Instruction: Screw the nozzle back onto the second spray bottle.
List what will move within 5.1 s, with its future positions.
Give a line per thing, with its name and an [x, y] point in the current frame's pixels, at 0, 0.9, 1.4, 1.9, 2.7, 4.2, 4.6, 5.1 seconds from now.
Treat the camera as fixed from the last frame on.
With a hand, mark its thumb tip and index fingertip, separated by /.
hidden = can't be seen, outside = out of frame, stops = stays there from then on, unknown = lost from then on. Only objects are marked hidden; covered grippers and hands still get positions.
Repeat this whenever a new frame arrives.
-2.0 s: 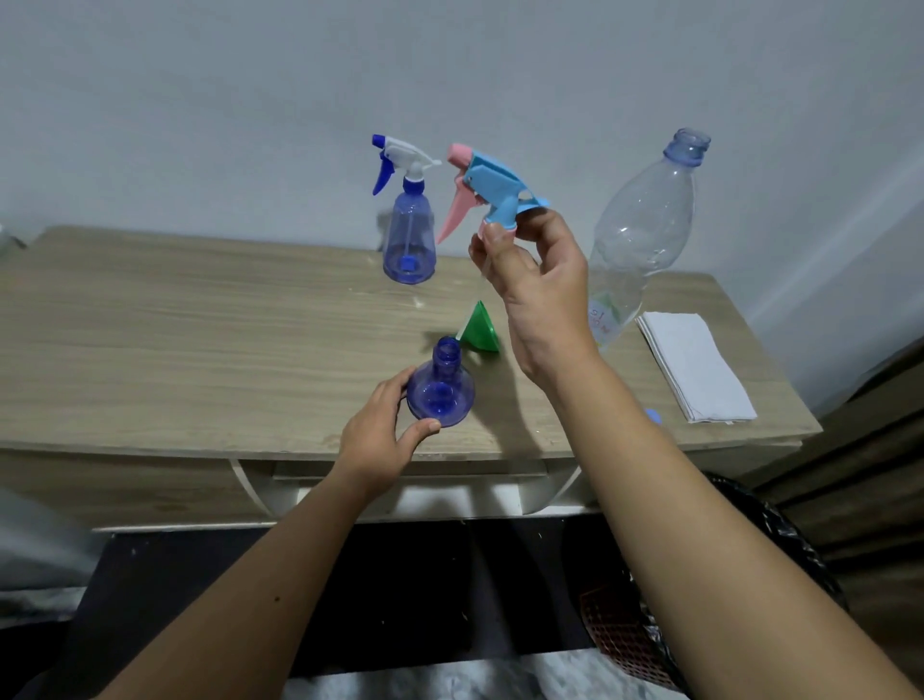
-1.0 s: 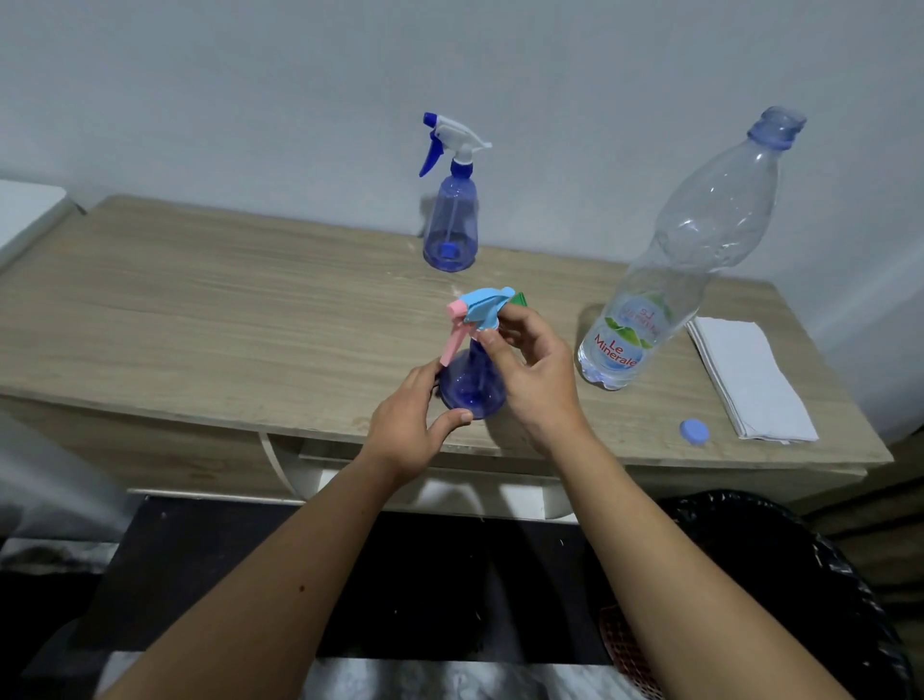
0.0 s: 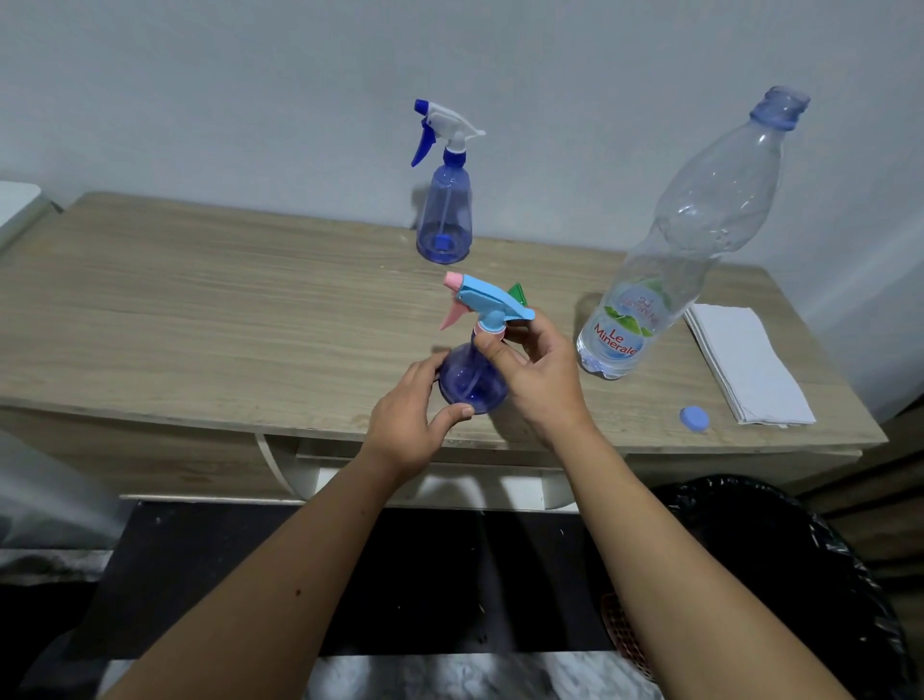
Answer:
light blue and pink spray nozzle: [487, 300] [496, 295] [509, 297] [501, 295] [507, 302] [495, 296] [498, 297] [501, 301]

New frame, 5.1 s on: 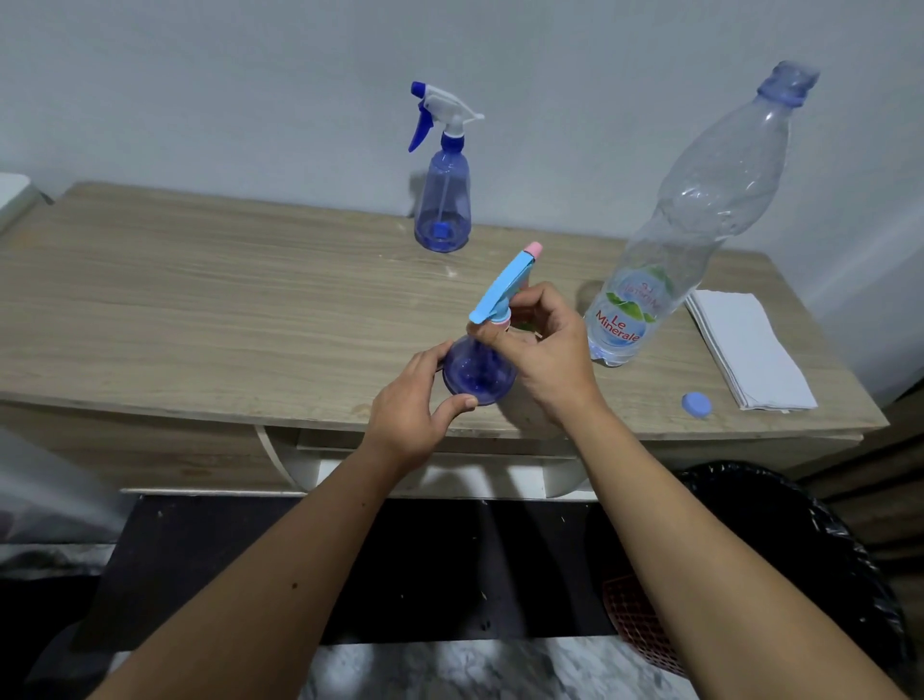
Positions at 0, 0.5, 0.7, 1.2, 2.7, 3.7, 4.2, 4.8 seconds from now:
left hand: [473, 394]/[451, 344] [471, 394]/[452, 343] [472, 394]/[452, 344] [473, 396]/[454, 345] [473, 394]/[455, 345] [474, 394]/[455, 346] [475, 395]/[452, 344] [463, 400]/[428, 333]
right hand: [480, 333]/[505, 314] [485, 332]/[498, 304] [476, 333]/[505, 319] [492, 327]/[501, 307] [493, 326]/[497, 311] [492, 332]/[497, 307] [484, 330]/[497, 307] [475, 317]/[550, 271]

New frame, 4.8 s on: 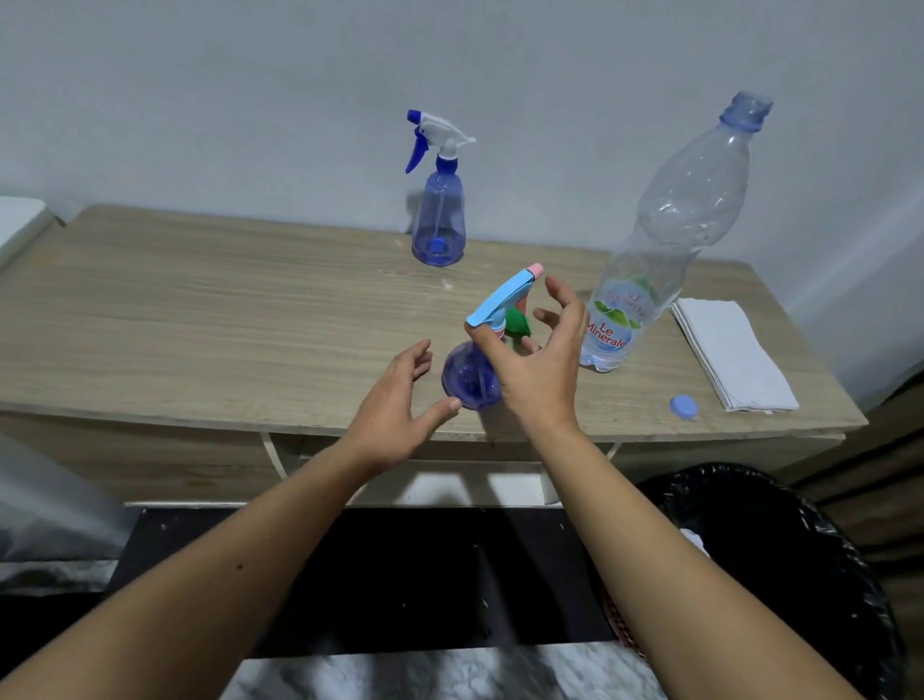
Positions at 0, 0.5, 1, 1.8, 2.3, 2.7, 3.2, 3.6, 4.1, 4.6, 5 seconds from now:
light blue and pink spray nozzle: [502, 299] [486, 287] [406, 304] [391, 331] [401, 316] [401, 293] [362, 212] [345, 141] [341, 155] stops
round purple spray bottle: [471, 374] [455, 376] [428, 420] [423, 445] [429, 431] [426, 408] [381, 319] [362, 241] [355, 229] stops
left hand: [460, 405]/[426, 343] [339, 362]/[302, 317] [334, 358]/[301, 315] [334, 358]/[300, 314] [333, 359]/[301, 316] [335, 360]/[302, 315] [366, 367]/[340, 310] [367, 274]/[345, 227] [364, 262]/[339, 211] stops
right hand: [470, 326]/[539, 282] [461, 315]/[499, 275] [405, 323]/[406, 332] [387, 347]/[389, 361] [404, 330]/[403, 361] [408, 310]/[405, 312] [372, 238]/[378, 228] [355, 166]/[364, 163] [347, 171]/[357, 168] [349, 181]/[362, 175] [349, 182]/[363, 173]

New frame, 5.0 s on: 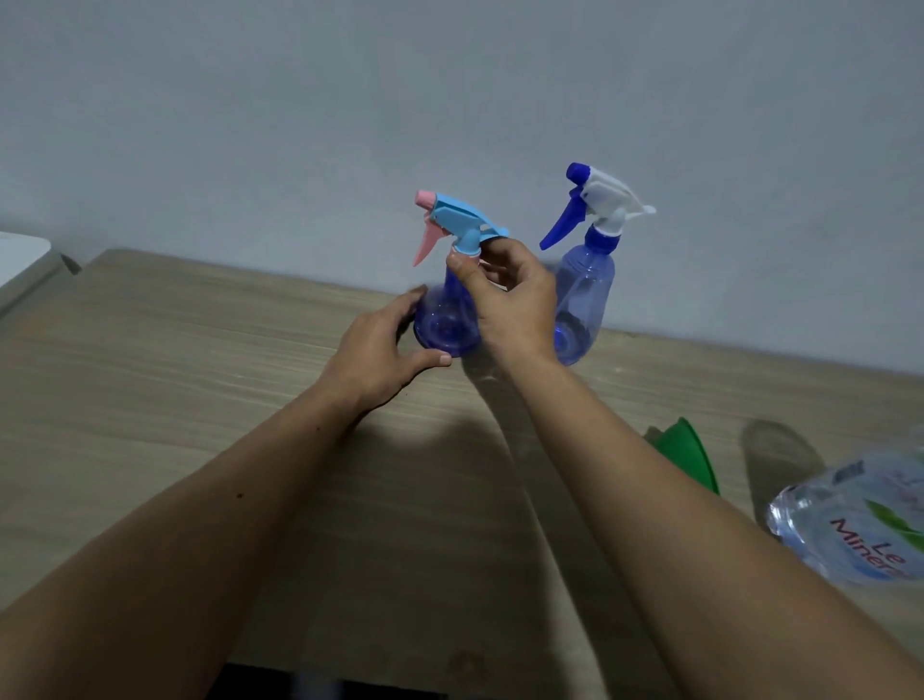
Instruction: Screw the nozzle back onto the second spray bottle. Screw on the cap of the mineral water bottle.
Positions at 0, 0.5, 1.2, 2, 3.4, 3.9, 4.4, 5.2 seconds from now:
clear mineral water bottle: [859, 520] [859, 520] [859, 520] outside outside outside outside outside
left hand: [455, 361]/[424, 285] [446, 411]/[400, 336] [747, 650]/[681, 534] outside outside outside outside outside
right hand: [457, 255]/[474, 241] [500, 347]/[525, 318] [874, 656]/[883, 630] outside outside outside outside outside

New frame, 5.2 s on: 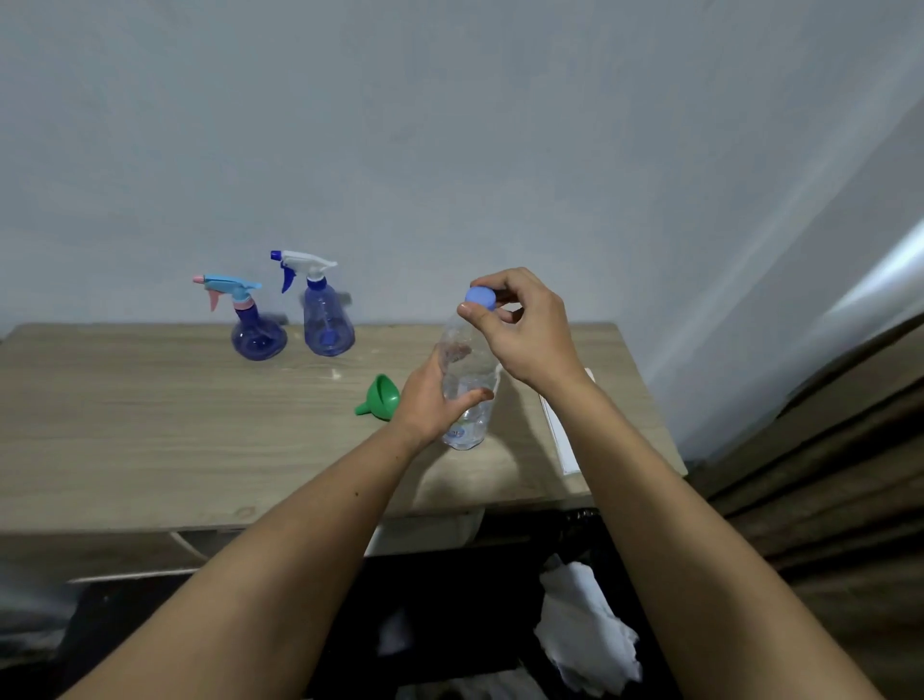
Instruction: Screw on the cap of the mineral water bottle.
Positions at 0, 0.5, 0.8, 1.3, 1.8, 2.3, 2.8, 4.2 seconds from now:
blue bottle cap: [481, 299] [482, 300] [480, 288] [480, 288] [478, 284] [472, 249] [460, 204] [456, 191]
clear mineral water bottle: [471, 368] [470, 370] [469, 361] [469, 361] [467, 354] [463, 329] [453, 280] [447, 262]
green funnel: [380, 398] [380, 398] [380, 398] [380, 398] [380, 395] [375, 372] [392, 342] [392, 335]
left hand: [489, 392]/[463, 351] [494, 394]/[464, 348] [464, 412]/[427, 338] [385, 433]/[356, 377] [387, 421]/[372, 380] [386, 397]/[376, 359] [396, 366]/[384, 329] [398, 356]/[383, 322]
right hand: [466, 306]/[475, 293] [466, 311]/[474, 289] [465, 332]/[508, 275] [438, 424]/[499, 384] [423, 403]/[484, 373] [426, 378]/[480, 354] [427, 329]/[468, 303] [430, 319]/[467, 288]

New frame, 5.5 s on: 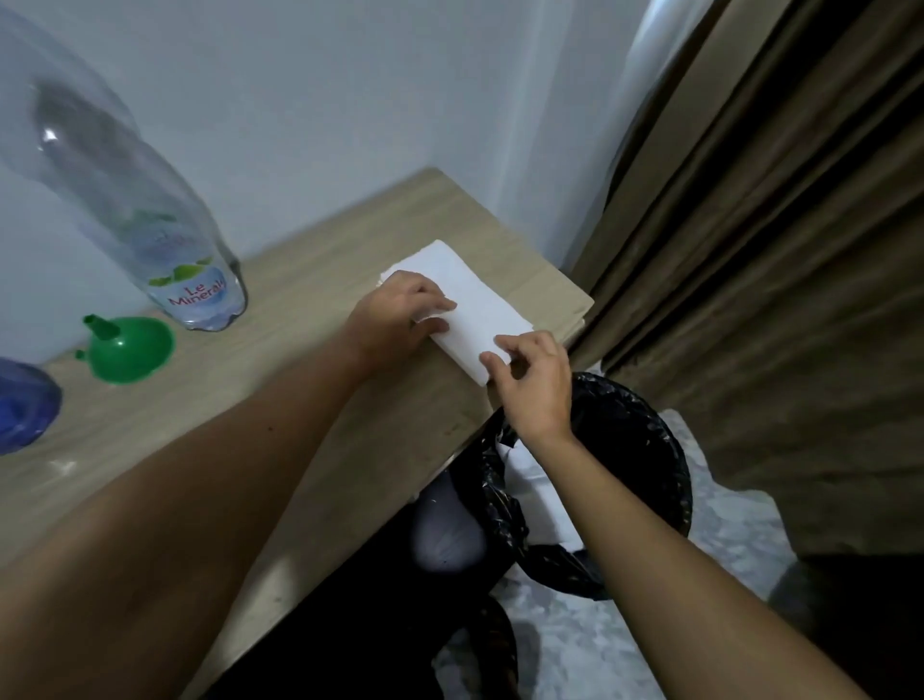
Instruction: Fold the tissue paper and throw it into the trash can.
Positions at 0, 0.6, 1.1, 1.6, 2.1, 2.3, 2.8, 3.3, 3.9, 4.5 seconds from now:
white tissue sheet: [465, 307] [468, 312] [465, 312] [455, 308] [457, 308] [457, 309] [467, 319] [469, 321] [477, 321] [418, 321]
left hand: [441, 322]/[445, 308] [441, 310]/[445, 315] [437, 303]/[438, 308] [444, 338]/[449, 318] [439, 347]/[439, 338] [439, 338]/[439, 336] [464, 306]/[475, 282] [470, 299]/[472, 291] [465, 295]/[452, 291] [356, 304]/[338, 313]
right hand: [484, 357]/[494, 348] [496, 351]/[495, 361] [500, 333]/[495, 340] [498, 336]/[492, 339] [480, 364]/[482, 360] [488, 361]/[485, 369] [505, 336]/[511, 322] [515, 335]/[507, 335] [518, 317]/[517, 319] [465, 305]/[461, 304]

